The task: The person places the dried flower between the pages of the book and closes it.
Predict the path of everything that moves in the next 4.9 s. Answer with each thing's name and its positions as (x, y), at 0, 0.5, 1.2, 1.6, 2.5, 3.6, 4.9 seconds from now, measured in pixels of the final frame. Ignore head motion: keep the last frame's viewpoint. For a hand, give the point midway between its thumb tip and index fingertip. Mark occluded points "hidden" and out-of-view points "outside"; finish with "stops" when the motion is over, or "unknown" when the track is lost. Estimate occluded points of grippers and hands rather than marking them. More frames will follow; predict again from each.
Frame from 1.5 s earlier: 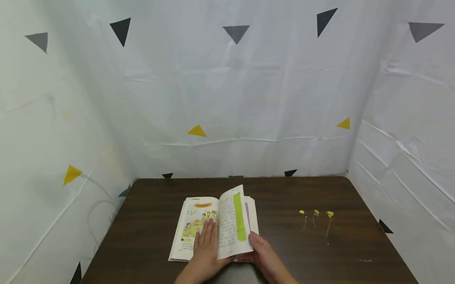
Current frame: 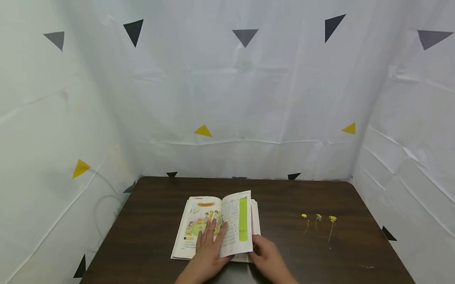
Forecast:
short yellow dried flower: (306, 221) (306, 221) (306, 221) (306, 221) (306, 221) (306, 221) (299, 227)
left hand: (233, 234) (219, 232) (198, 228) (234, 235) unknown
right hand: (247, 241) (248, 243) (248, 242) (249, 242) (247, 251) (302, 233) (298, 231)

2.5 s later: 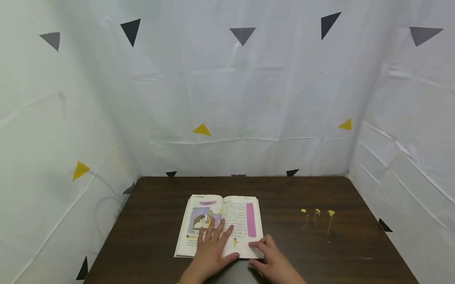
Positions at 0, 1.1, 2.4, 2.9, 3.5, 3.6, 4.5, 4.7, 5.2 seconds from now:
short yellow dried flower: (306, 216) (306, 216) (299, 222) (296, 228) (297, 229) (300, 228) (314, 219) (301, 221) (274, 221)
right hand: (249, 247) (302, 228) (298, 226) (299, 227) (299, 231) (300, 231) (312, 222) (303, 222) (277, 220)

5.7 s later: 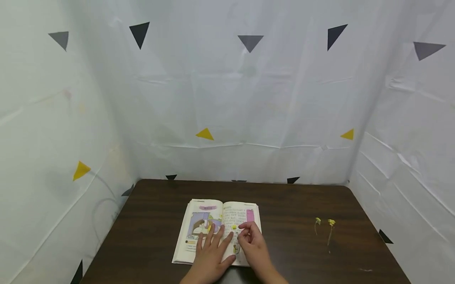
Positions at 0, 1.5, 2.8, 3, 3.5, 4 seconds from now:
short yellow dried flower: (236, 230) (225, 232) (222, 227) stops

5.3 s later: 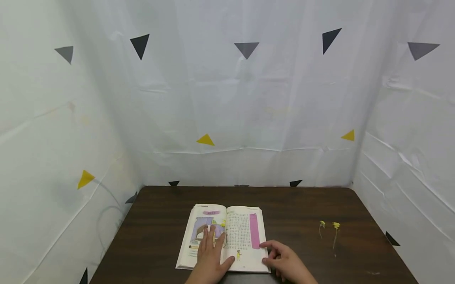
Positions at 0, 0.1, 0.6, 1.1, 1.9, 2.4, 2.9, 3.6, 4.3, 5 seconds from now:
left hand: (232, 240) (232, 240) (233, 242) (233, 240) (227, 236) (218, 237) (248, 245) (238, 241) (239, 246) (240, 246)
right hand: (261, 248) (260, 249) (261, 252) (260, 247) (252, 239) (235, 255) (234, 258) (233, 265) (284, 259) (319, 239)

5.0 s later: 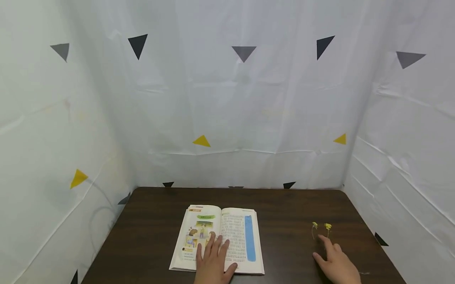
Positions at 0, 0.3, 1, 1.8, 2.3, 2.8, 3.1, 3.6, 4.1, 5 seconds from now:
long-stemmed yellow dried flower: (328, 232) (328, 232) (325, 232) (323, 243) (327, 239) (335, 235) (333, 235) (334, 233) (318, 231) (234, 234)
left hand: (234, 247) (234, 248) (234, 247) (234, 248) (234, 248) (234, 247) (234, 246) (234, 246) (234, 246) (227, 239)
right hand: (311, 240) (312, 240) (315, 240) (328, 246) (328, 243) (336, 237) (334, 236) (333, 236) (317, 233) (237, 235)

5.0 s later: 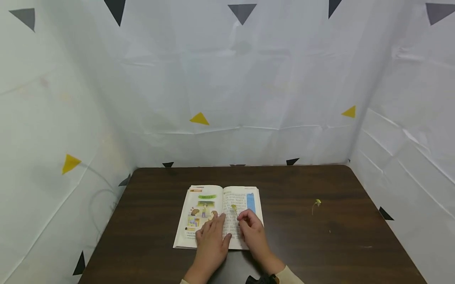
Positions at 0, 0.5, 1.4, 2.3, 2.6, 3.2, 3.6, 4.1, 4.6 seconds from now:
long-stemmed yellow dried flower: (236, 215) (227, 217) (224, 220) (227, 215) (227, 215) (224, 212) (224, 212) (224, 212) hidden
right hand: (239, 216) (235, 215) (231, 217) (231, 217) (233, 218) (250, 227) (257, 231) (257, 223) (256, 224)

